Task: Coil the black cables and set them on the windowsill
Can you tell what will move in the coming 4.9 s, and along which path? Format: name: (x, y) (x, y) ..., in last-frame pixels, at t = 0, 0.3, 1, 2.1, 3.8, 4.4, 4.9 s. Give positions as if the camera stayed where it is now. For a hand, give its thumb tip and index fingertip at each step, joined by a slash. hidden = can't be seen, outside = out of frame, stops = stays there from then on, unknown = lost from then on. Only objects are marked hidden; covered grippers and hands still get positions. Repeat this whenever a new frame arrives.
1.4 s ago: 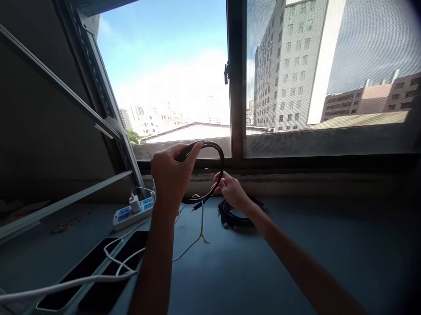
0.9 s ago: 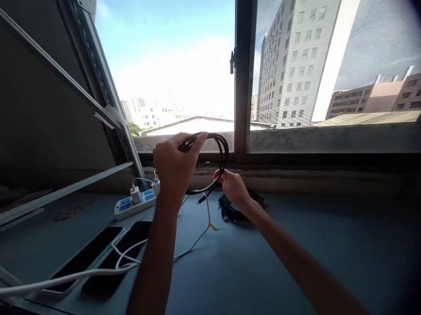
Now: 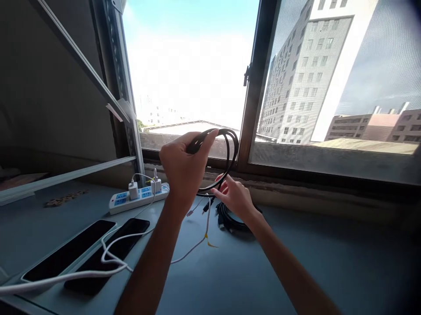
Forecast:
black cable with plugs: (216, 161) (218, 165) (212, 166) (244, 196) (252, 179) (250, 176) (271, 200)
left hand: (215, 134)/(208, 157) (222, 137)/(210, 159) (208, 134)/(208, 146) (249, 157)/(245, 152) (195, 141)/(206, 132) (209, 141)/(215, 139) (219, 144)/(215, 151)
right hand: (214, 190)/(218, 184) (208, 201)/(214, 201) (229, 187)/(228, 186) (267, 153)/(271, 173) unknown

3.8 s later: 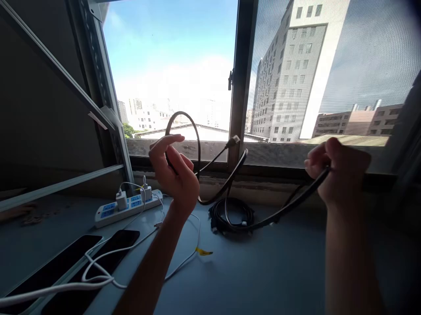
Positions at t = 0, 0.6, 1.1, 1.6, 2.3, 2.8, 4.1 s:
black cable with plugs: (232, 182) (232, 179) (255, 200) (241, 193) (233, 184) (227, 184) (241, 176)
left hand: (173, 148)/(184, 139) (190, 148)/(195, 145) (204, 148)/(201, 155) (205, 148)/(203, 160) (177, 138)/(187, 146) (191, 134)/(208, 143) (224, 153)/(212, 179)

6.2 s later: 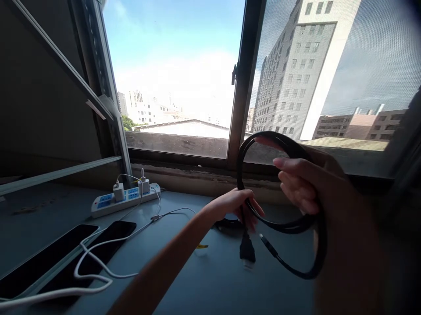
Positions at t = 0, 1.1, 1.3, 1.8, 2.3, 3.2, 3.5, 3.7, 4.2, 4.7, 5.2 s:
black cable with plugs: (280, 192) (241, 159) (237, 161) (244, 167) (246, 174) (242, 177) (242, 184) (245, 183) (244, 184) (230, 189) (233, 193)
left hand: (255, 199)/(263, 219) (222, 146)/(221, 161) (222, 148)/(220, 163) (203, 140)/(224, 159) (220, 161)/(230, 162) (223, 155)/(227, 164) (234, 167)/(243, 175) (228, 150)/(245, 176) (226, 152)/(221, 179) (227, 156)/(209, 177) (221, 155)/(216, 170)
right hand: (274, 163)/(278, 166) (254, 149)/(275, 117) (257, 147)/(261, 124) (260, 149)/(262, 133) (264, 147)/(258, 142) (264, 149)/(258, 146) (251, 154)/(244, 151) (253, 153)/(249, 150) (250, 155)/(245, 152) (240, 161)/(233, 163) (231, 165)/(223, 156)

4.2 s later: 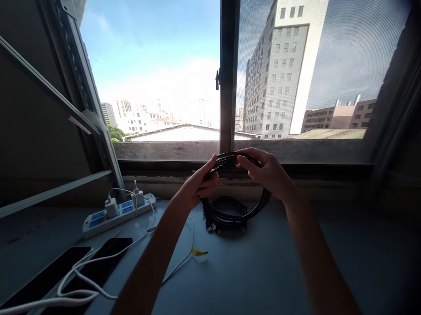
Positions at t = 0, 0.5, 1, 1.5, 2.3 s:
black cable with plugs: (236, 186) (222, 193) (227, 196) (229, 203) (230, 210)
left hand: (215, 157)/(213, 184) (216, 161)/(201, 183) (211, 160)/(207, 176) (214, 198)/(216, 202) (217, 203)/(212, 203)
right hand: (237, 158)/(234, 156) (229, 164)/(224, 167) (223, 168)/(213, 160) (235, 189)/(231, 183) (233, 204)/(232, 193)

